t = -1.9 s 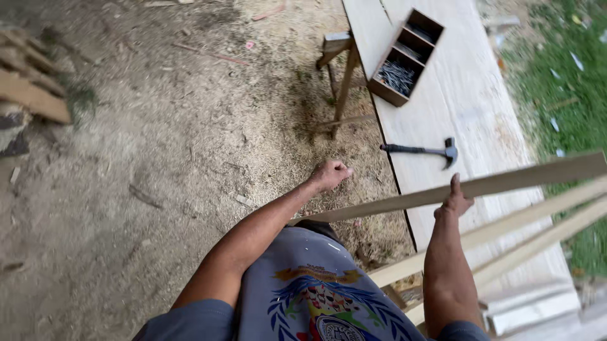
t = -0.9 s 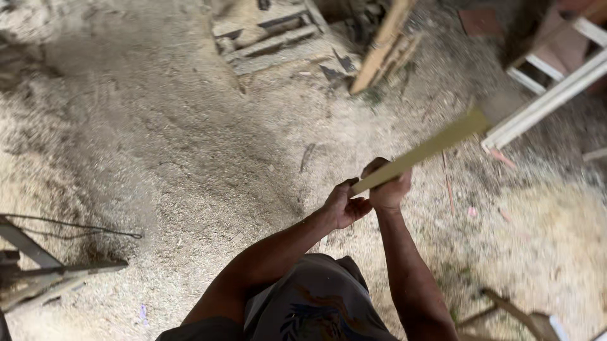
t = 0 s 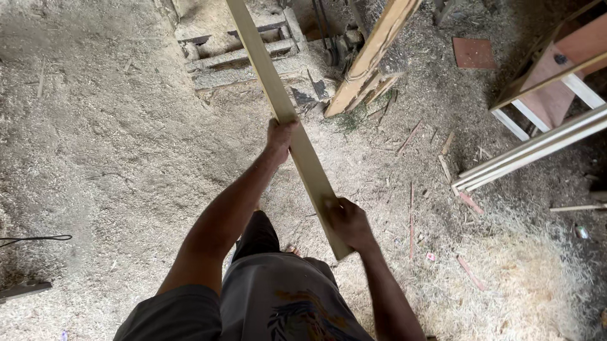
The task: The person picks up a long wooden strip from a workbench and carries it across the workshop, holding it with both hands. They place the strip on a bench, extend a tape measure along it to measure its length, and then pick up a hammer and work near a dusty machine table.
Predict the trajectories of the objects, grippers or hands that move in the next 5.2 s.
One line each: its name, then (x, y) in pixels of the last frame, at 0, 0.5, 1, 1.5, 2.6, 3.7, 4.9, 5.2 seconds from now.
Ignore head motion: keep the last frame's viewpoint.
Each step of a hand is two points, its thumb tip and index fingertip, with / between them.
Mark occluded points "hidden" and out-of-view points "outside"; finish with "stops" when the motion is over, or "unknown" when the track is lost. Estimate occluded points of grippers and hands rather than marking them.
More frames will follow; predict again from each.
long pale wooden strip: (283, 114) (260, 46) (265, 38) (259, 46) (260, 54) (252, 53) stops
left hand: (303, 120)/(290, 117) (303, 93)/(278, 97) (309, 99)/(284, 98) (319, 133)/(291, 133) (281, 109)/(291, 125) (280, 113)/(272, 124) (274, 113)/(269, 126) (274, 116)/(269, 127)
right hand: (334, 212)/(337, 210) (305, 135)/(310, 141) (293, 142)/(312, 144) (299, 178)/(317, 165) (294, 153)/(304, 162) (281, 147)/(290, 154) (276, 145)/(283, 150) (276, 145)/(283, 150)

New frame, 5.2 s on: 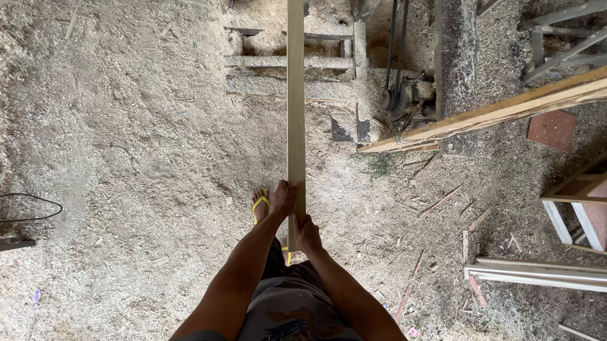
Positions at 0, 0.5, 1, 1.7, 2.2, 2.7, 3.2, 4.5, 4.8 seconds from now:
long pale wooden strip: (296, 95) (294, 93) (294, 87) (294, 68) (293, 46) (295, 21) outside outside outside
left hand: (300, 176)/(291, 183) (298, 172)/(289, 178) (298, 165)/(289, 172) (298, 144)/(290, 153) (298, 123)/(289, 132) (299, 106)/(290, 115) (300, 86)/(290, 96) (303, 44)/(292, 56) (303, 32)/(293, 44)
right hand: (291, 210)/(297, 214) (290, 206)/(295, 211) (290, 199)/(296, 203) (290, 181)/(295, 188) (289, 159)/(295, 166) (292, 139)/(296, 147) (292, 120)/(295, 128) (293, 71)/(298, 88) (293, 62)/(298, 77)

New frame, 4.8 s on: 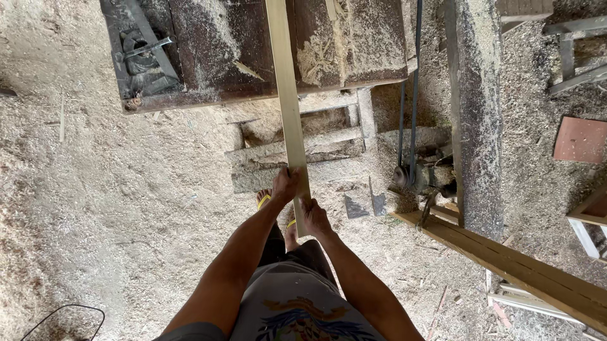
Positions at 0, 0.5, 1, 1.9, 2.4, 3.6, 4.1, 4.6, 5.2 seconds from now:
long pale wooden strip: (286, 87) (287, 74) (283, 58) (279, 38) (281, 27) outside stops
left hand: (303, 163)/(294, 168) (302, 148)/(291, 154) (298, 127)/(288, 133) (292, 93)/(276, 93) (288, 66)/(274, 66) outside outside outside outside
right hand: (297, 195)/(304, 199) (298, 182)/(304, 186) (294, 163)/(300, 171) (287, 125)/(294, 134) (284, 97)/(290, 108) outside outside outside outside

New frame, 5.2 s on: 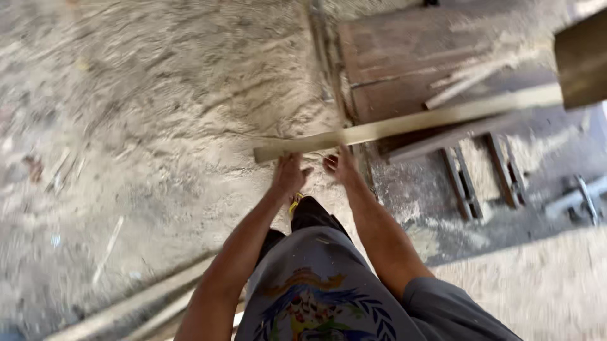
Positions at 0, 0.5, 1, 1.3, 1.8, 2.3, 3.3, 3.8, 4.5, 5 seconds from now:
long pale wooden strip: (446, 116) (431, 131) (397, 148) (388, 148) (375, 150) (369, 151) (345, 156) (335, 158) (328, 157) (320, 159)
left hand: (316, 166)/(303, 146) (318, 163)/(315, 146) (302, 170)/(298, 164) (292, 173)/(288, 164) (280, 175)/(277, 166) (270, 176)/(269, 166) (245, 180)/(243, 171) (233, 182)/(233, 174) (219, 185)/(221, 177) (210, 183)/(213, 179)
right hand: (338, 136)/(329, 145) (347, 139)/(341, 145) (335, 152)/(328, 158) (327, 155)/(322, 161) (312, 157)/(308, 164) (301, 158)/(295, 163) (274, 163)/(273, 167) (261, 167)/(265, 170) (246, 167)/(251, 173) (231, 168)/(235, 175)

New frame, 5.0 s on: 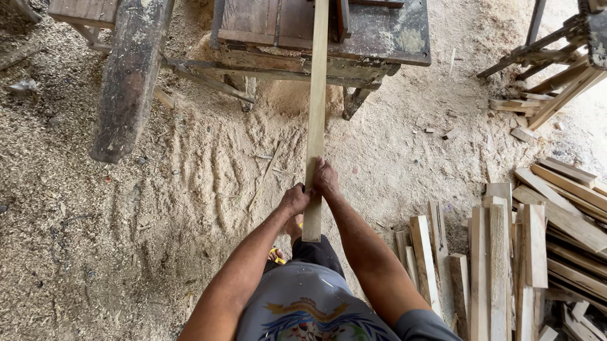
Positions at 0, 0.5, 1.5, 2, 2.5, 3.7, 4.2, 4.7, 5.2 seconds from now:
long pale wooden strip: (318, 95) (318, 101) (318, 119) (339, 161) (372, 177) (513, 92) (540, 25) outside outside
left hand: (315, 187)/(307, 192) (316, 193)/(307, 196) (318, 208)/(309, 211) (340, 208)/(331, 209) (396, 243)/(364, 229) (494, 185)/(486, 178) (541, 114)/(535, 110) (570, 53)/(554, 52) outside
right hand: (317, 144)/(317, 156) (318, 153)/(318, 161) (319, 168)/(318, 177) (345, 229)/(345, 236) (397, 327)/(405, 322) (486, 220)/(491, 218) (520, 125)/(528, 131) (554, 67)/(565, 73) (574, 6)/(584, 11)

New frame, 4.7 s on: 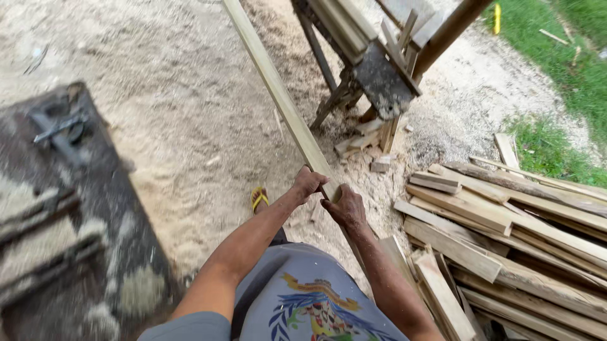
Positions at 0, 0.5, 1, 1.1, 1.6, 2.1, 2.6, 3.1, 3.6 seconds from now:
long pale wooden strip: (277, 90) (282, 0) outside outside outside outside outside outside outside
left hand: (330, 175)/(320, 167) (320, 70)/(314, 69) outside outside outside outside outside outside outside
right hand: (323, 201)/(339, 196) (312, 101)/(327, 98) (305, 7)/(316, 5) outside outside outside outside outside outside

